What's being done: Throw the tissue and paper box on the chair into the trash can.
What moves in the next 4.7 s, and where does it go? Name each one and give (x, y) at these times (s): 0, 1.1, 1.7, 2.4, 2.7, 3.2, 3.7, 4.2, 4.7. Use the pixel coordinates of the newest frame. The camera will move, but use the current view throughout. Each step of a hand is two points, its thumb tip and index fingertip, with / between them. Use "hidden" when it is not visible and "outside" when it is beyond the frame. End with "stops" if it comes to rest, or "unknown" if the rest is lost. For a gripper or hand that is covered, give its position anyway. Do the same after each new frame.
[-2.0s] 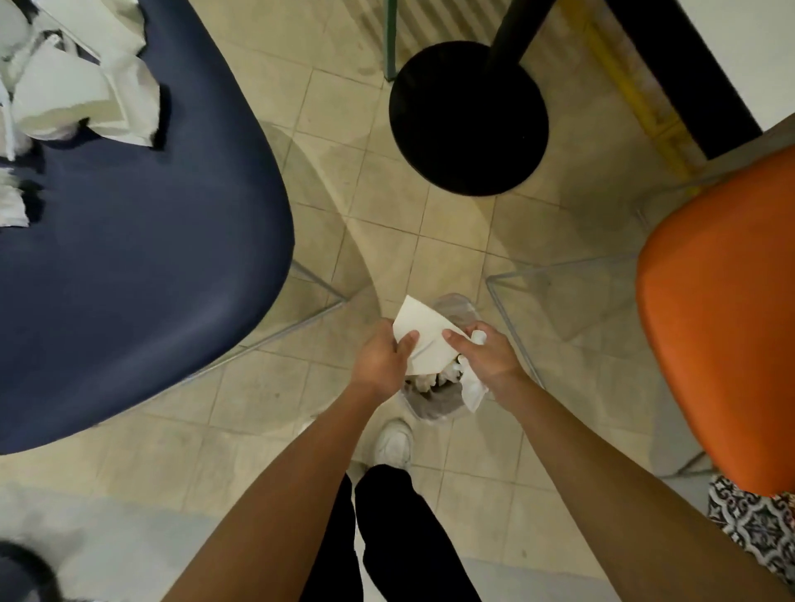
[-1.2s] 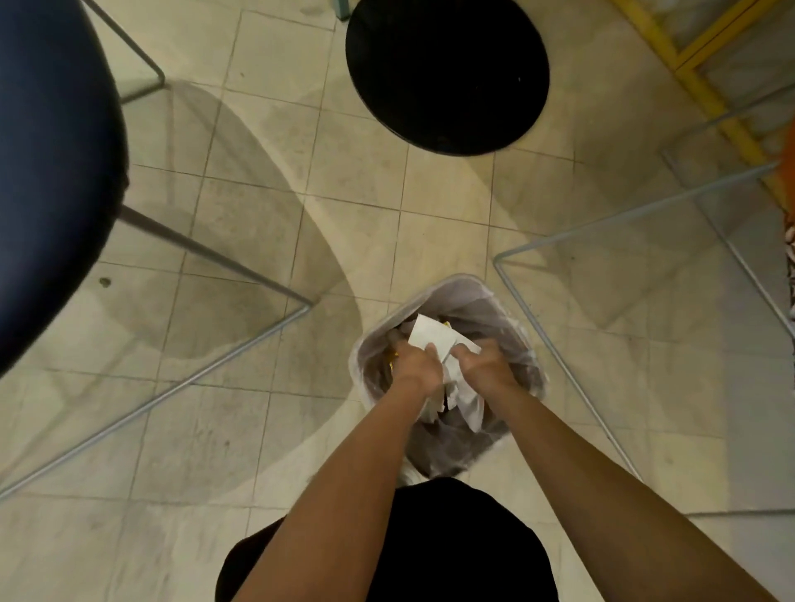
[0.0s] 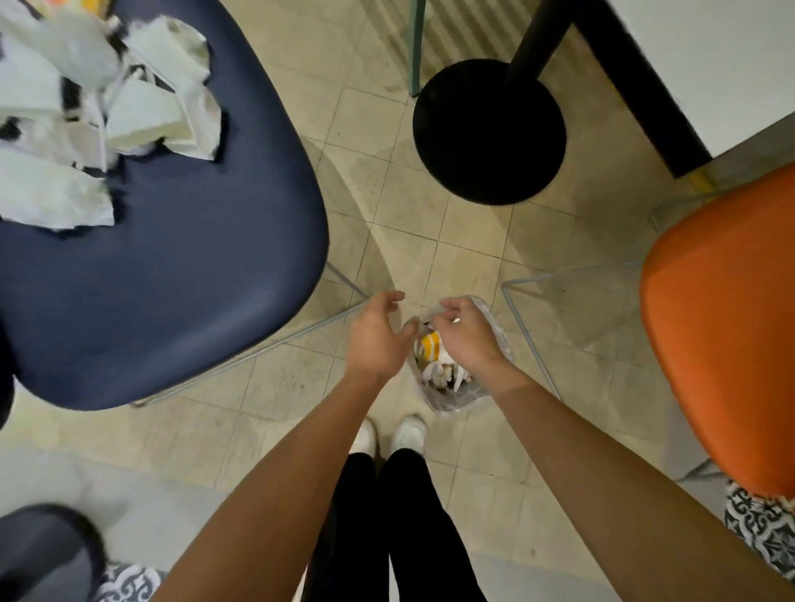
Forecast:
crumpled white tissue: (60, 196) (60, 196) (77, 199) (138, 233) (90, 250) (38, 256) hidden hidden hidden
flattened white paper box: hidden hidden hidden (5, 171) (5, 171) (4, 190) (22, 191) (56, 151) (77, 161)
flattened white paper box: outside outside outside outside outside outside outside (25, 194) (45, 195)
left hand: (416, 316)/(400, 293) (145, 218)/(116, 196) (82, 195)/(30, 165) (97, 217)/(78, 198) (33, 217)/(26, 211) outside outside (34, 171)/(3, 179) (35, 188)/(8, 166)
right hand: (433, 313)/(439, 301) (204, 214)/(221, 191) (163, 185)/(174, 168) (121, 177)/(133, 167) (48, 173)/(59, 152) (18, 224)/(6, 150) (34, 227)/(30, 155) (64, 190)/(53, 111) (81, 197)/(78, 125)

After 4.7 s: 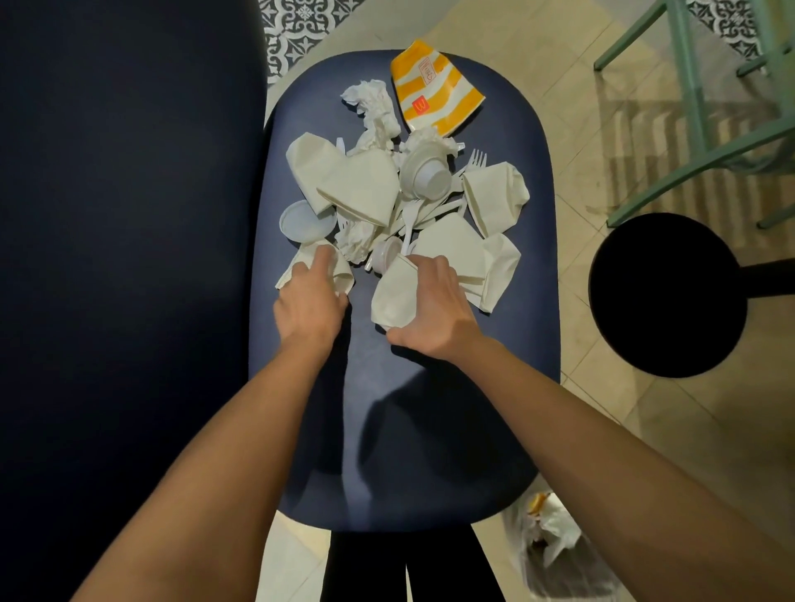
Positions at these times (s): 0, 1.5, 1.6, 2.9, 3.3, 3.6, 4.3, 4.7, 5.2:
flattened white paper box: (395, 294) (470, 352) (488, 369) (618, 563) (579, 523) (571, 509) (560, 538) stops
flattened white paper box: (318, 264) (417, 317) (436, 332) (590, 547) (568, 515) (556, 515) (534, 531) stops
left hand: (340, 290)/(327, 259) (436, 356)/(411, 303) (453, 374)/(420, 303) (600, 585)/(584, 523) (568, 541)/(562, 497) (546, 544)/(548, 489) (604, 567)/(598, 529) (635, 591)/(615, 538) (572, 534)/(541, 481)
right hand: (386, 331)/(407, 255) (449, 391)/(487, 311) (464, 408)/(507, 328) (624, 578)/(630, 556) (570, 536)/(579, 519) (547, 532)/(565, 507) (585, 567)/(598, 537) (614, 581)/(624, 539) (583, 528)/(589, 483)

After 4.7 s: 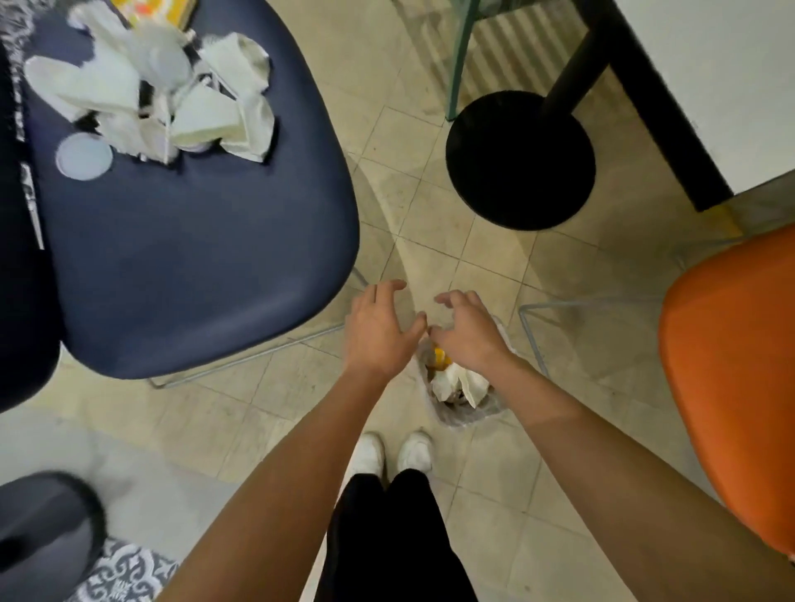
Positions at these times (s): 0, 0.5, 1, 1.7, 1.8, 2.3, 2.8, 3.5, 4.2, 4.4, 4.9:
creased white paper box: (252, 128) (252, 128) (252, 128) (253, 121) (255, 124) (265, 138) (287, 139) (280, 139) (250, 136) (228, 134) (174, 162)
flattened white paper box: (204, 117) (204, 117) (204, 117) (204, 117) (204, 117) (218, 112) (234, 131) (229, 153) (214, 142) (190, 135) (113, 161)
left hand: (421, 310)/(401, 281) (307, 253)/(277, 227) (185, 168)/(161, 148) (162, 117)/(146, 102) (168, 115)/(151, 100) (189, 90)/(176, 79) (223, 122)/(193, 83) (207, 100)/(193, 85) (180, 89)/(177, 85) (153, 90)/(147, 71) (52, 113)/(51, 100)
right hand: (427, 326)/(435, 296) (345, 265)/(352, 237) (237, 177)/(253, 156) (236, 103)/(256, 76) (236, 107)/(256, 89) (244, 120)/(272, 106) (266, 125)/(291, 104) (260, 127)/(284, 105) (230, 123)/(251, 102) (208, 123)/(223, 96) (147, 162)/(169, 157)

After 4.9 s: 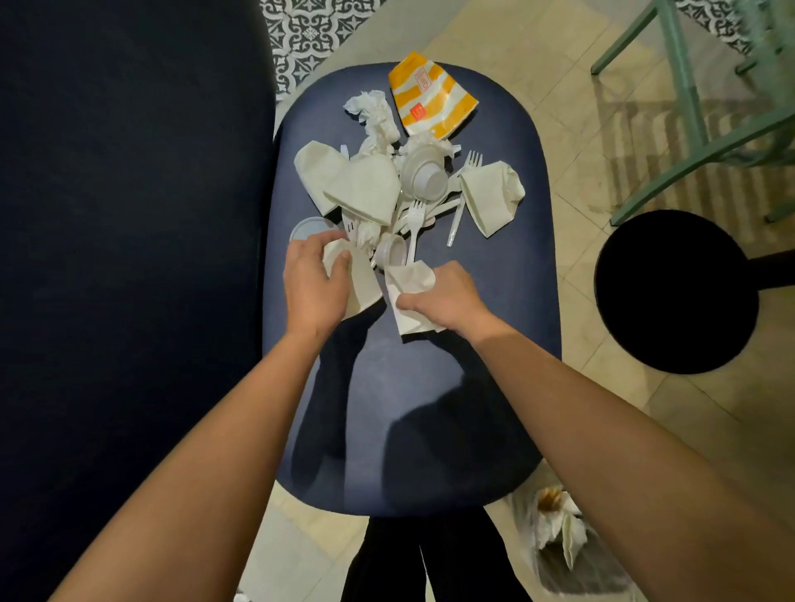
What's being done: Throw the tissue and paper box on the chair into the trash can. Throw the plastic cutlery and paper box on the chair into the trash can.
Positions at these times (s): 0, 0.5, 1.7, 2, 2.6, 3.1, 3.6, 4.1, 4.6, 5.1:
creased white paper box: (411, 295) (395, 280) (630, 443) (704, 561) (619, 549) (581, 505) (577, 525) stops
flattened white paper box: (355, 278) (345, 297) (568, 439) (619, 502) (589, 529) (572, 527) (557, 526) (544, 525) stops
left hand: (341, 248)/(339, 228) (329, 270)/(328, 250) (590, 421)/(589, 402) (645, 516)/(637, 493) (592, 538)/(597, 518) (564, 504)/(584, 486) (587, 538)/(601, 505) (653, 575)/(654, 532) (582, 487)/(568, 443) (434, 318)/(419, 288)
right hand: (397, 302)/(412, 294) (401, 300)/(413, 273) (612, 454)/(642, 429) (686, 573)/(711, 560) (611, 560)/(629, 549) (574, 519)/(593, 512) (586, 536)/(611, 518) (645, 559)/(660, 530) (594, 485)/(605, 452) (488, 330)/(497, 309)

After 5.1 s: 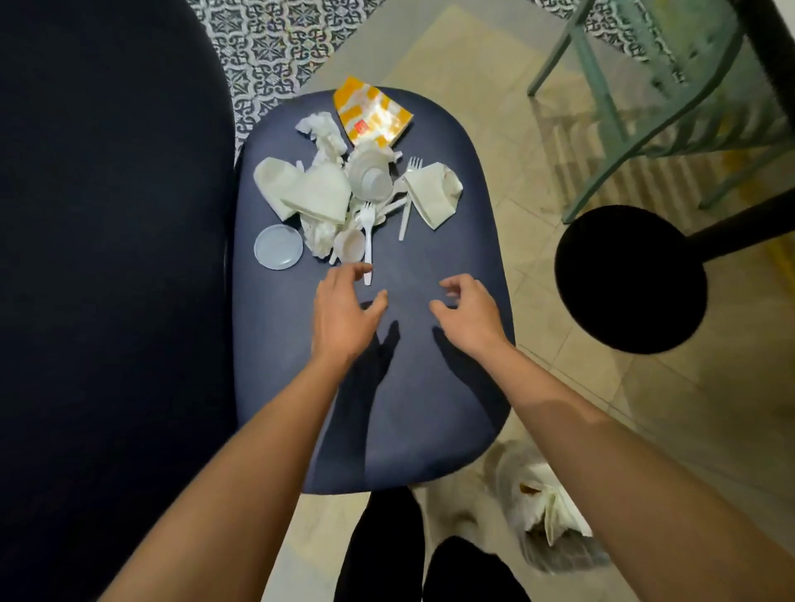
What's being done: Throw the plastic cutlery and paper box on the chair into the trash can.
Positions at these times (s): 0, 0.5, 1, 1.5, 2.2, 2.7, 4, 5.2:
small plastic sauce cup: (350, 245) (353, 246) (338, 262) (324, 278) (295, 258) (294, 261) (281, 255) (496, 421)
round clear plastic lid: (278, 247) (278, 247) (278, 247) (278, 247) (280, 240) (276, 241) (263, 238) (501, 410)
white plastic fork: (368, 241) (368, 241) (367, 239) (367, 240) (368, 241) (386, 223) (405, 207) (554, 400)
thin white plastic utensil: (406, 213) (406, 213) (406, 213) (406, 213) (406, 213) (404, 212) hidden (563, 421)
left hand: (383, 291)/(369, 267) (351, 248)/(338, 225) (335, 258)/(342, 247) (321, 258)/(313, 248) (304, 242)/(258, 230) (307, 243)/(257, 241) (290, 233)/(247, 233) (525, 429)/(488, 403)
right hand: (434, 300)/(442, 283) (386, 260)/(393, 249) (368, 248)/(375, 235) (358, 244)/(375, 229) (362, 247)/(375, 232) (386, 243)/(389, 234) (405, 237)/(411, 231) (559, 443)/(553, 454)

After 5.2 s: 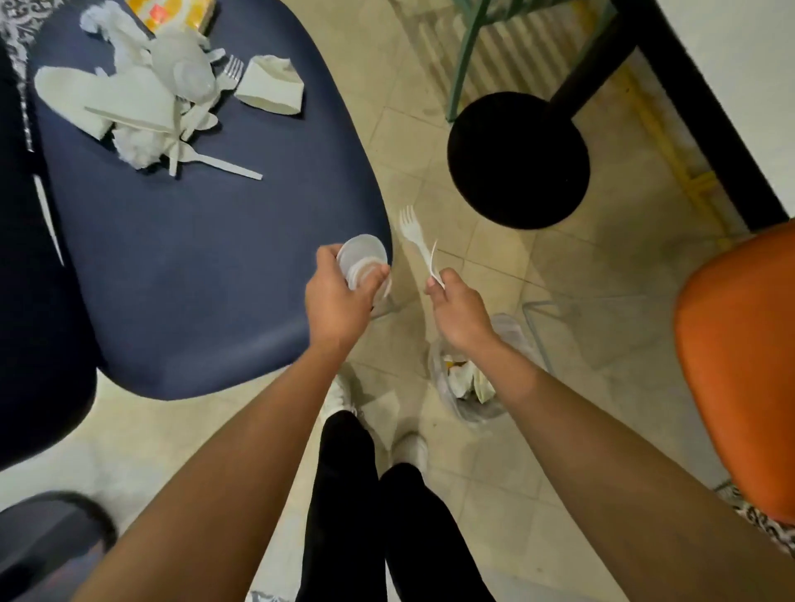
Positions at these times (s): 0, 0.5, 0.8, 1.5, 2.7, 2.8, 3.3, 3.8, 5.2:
small plastic sauce cup: (368, 274) (457, 356) (469, 358) hidden hidden hidden hidden hidden hidden
round clear plastic lid: (361, 256) (457, 346) (468, 349) hidden hidden hidden hidden hidden hidden
white plastic fork: (419, 242) (500, 333) (496, 340) (475, 347) hidden hidden hidden hidden hidden
thin white plastic utensil: (434, 261) (513, 345) (504, 351) hidden hidden hidden hidden hidden hidden
crushed white paper box: (271, 84) (271, 84) (271, 84) (271, 84) (271, 84) (271, 84) (271, 84) (271, 84) (270, 109)
left hand: (383, 263)/(349, 253) (461, 343)/(446, 339) (469, 358)/(459, 345) (457, 361)/(460, 345) (437, 287)/(423, 264) (418, 276)/(403, 252) (317, 200)/(298, 180) (251, 143)/(229, 123) (212, 105)/(189, 92)
right hand: (430, 278)/(431, 293) (504, 361)/(497, 365) (497, 364)/(496, 367) (470, 366)/(473, 369) (459, 293)/(466, 277) (445, 278)/(453, 262) (375, 206)/(385, 190) (297, 154)/(307, 139) (266, 124)/(279, 80)

